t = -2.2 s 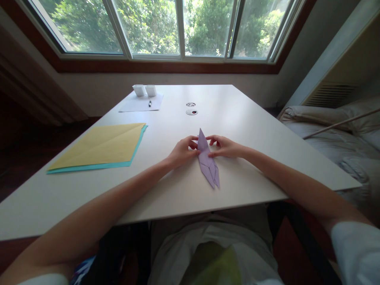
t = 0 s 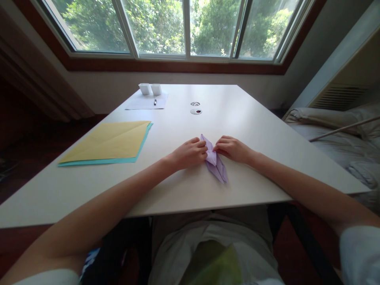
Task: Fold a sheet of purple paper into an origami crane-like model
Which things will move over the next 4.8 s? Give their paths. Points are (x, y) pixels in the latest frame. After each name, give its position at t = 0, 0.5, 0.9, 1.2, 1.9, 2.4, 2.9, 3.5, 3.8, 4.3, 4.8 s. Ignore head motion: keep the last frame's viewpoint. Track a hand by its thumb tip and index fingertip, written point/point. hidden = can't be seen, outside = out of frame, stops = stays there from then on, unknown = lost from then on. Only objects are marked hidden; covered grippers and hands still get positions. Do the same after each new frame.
purple origami paper: (213, 159) (212, 159) (211, 159) (212, 159) (212, 160) (211, 159) (210, 159) (212, 149) (208, 148) stops
left hand: (204, 155)/(201, 158) (202, 150)/(203, 151) (202, 150)/(201, 152) (203, 151)/(199, 154) (212, 155)/(203, 155) (208, 153)/(203, 147) (209, 156)/(206, 149) (209, 141)/(204, 139) (210, 141)/(207, 141) (209, 145)/(206, 141) (207, 139)/(204, 143)
right hand: (216, 151)/(214, 154) (219, 151)/(218, 153) (218, 150)/(218, 152) (216, 150)/(217, 154) (214, 154)/(216, 153) (212, 153)/(213, 144) (212, 150)/(212, 145) (213, 141)/(214, 140) (211, 140)/(211, 141) (209, 149)/(209, 149) (209, 153)/(210, 150)

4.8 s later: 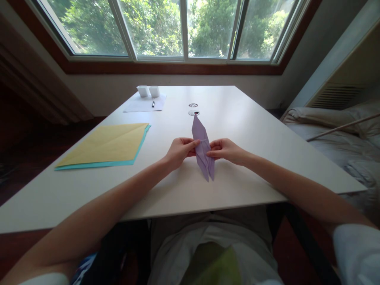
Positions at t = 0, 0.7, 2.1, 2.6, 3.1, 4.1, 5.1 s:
left hand: (203, 141)/(201, 145) (206, 147)/(203, 150) (201, 153)/(203, 155) (204, 150)/(200, 153) (203, 152)/(197, 155) (202, 152)/(202, 150) (202, 155)/(200, 151)
right hand: (206, 155)/(206, 152) (207, 147)/(206, 150) (211, 153)/(209, 154) (208, 151)/(211, 151) (207, 151)/(212, 153) (208, 151)/(207, 147) (210, 150)/(206, 143)

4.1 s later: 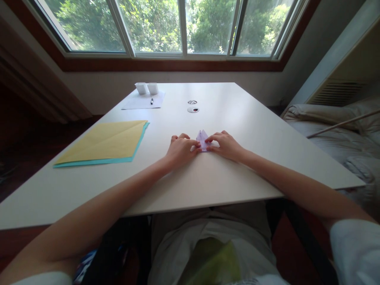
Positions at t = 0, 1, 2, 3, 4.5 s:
purple origami paper: (202, 141) (201, 143) (200, 125) (201, 131) (200, 136)
left hand: (201, 148)/(201, 147) (200, 152)/(199, 147) (202, 138)/(200, 135) (199, 138)/(201, 139) (199, 138)/(201, 137)
right hand: (207, 148)/(206, 143) (209, 147)/(205, 140) (205, 142)/(204, 132) (206, 140)/(206, 142) (206, 143)/(203, 135)

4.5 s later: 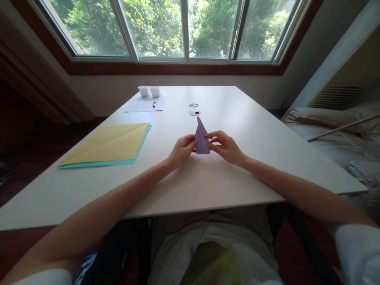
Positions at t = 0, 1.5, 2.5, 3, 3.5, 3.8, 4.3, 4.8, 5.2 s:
purple origami paper: (202, 139) (203, 145) (204, 151) (206, 153) (206, 154) (205, 154) (206, 156) (207, 156) (206, 160)
left hand: (201, 141)/(203, 140) (204, 143)/(200, 146) (200, 153)/(200, 154) (201, 156)/(202, 158) (197, 155)/(203, 156) (199, 155)/(201, 155) (202, 157)/(202, 159) (205, 158)/(198, 162) (208, 168)/(201, 161)
right hand: (208, 146)/(205, 138) (206, 147)/(205, 148) (209, 153)/(210, 152) (213, 153)/(208, 157) (214, 154)/(208, 156) (213, 154)/(212, 157) (211, 156)/(211, 159) (215, 161)/(214, 163) (210, 164)/(209, 161)

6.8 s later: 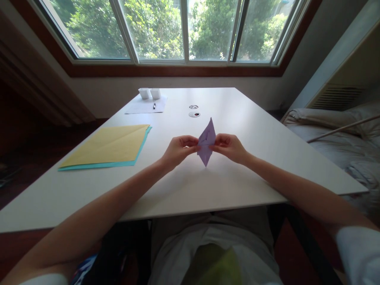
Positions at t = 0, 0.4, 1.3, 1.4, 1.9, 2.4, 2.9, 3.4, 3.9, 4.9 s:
purple origami paper: (206, 143) (207, 157) (206, 152) (206, 152) (205, 153) (205, 154) (204, 154) (203, 152) (207, 144) (206, 152)
left hand: (203, 149)/(201, 144) (198, 155)/(203, 157) (200, 153)/(199, 156) (200, 152)/(198, 156) (202, 152)/(196, 156) (202, 153)/(201, 151) (198, 157)/(202, 151) (198, 157)/(203, 148) (204, 149)/(204, 142) (201, 149)/(203, 144)
right hand: (210, 149)/(212, 147) (212, 154)/(208, 155) (209, 151)/(211, 154) (209, 150)/(211, 154) (208, 152)/(212, 152) (208, 152)/(205, 147) (210, 154)/(204, 151) (212, 152)/(206, 152) (215, 137)/(212, 137) (210, 149)/(209, 148)

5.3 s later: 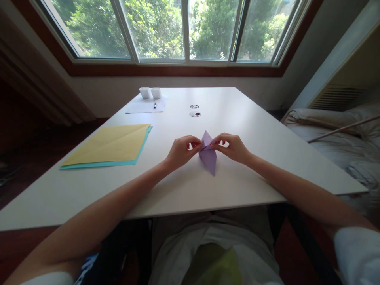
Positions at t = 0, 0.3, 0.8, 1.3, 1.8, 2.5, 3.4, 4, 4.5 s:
purple origami paper: (208, 152) (209, 151) (203, 151) (207, 154) (203, 143) (206, 146) stops
left hand: (202, 145)/(202, 146) (199, 144)/(199, 145) (204, 148)/(203, 149) (195, 130)/(194, 130) (194, 135)/(189, 132) (193, 142)/(188, 140) (192, 145)/(189, 142) stops
right hand: (211, 147)/(212, 146) (214, 145)/(213, 144) (211, 147)/(211, 147) (213, 147)/(211, 146) (213, 142)/(209, 141) (223, 144)/(223, 146) (225, 145)/(225, 146) stops

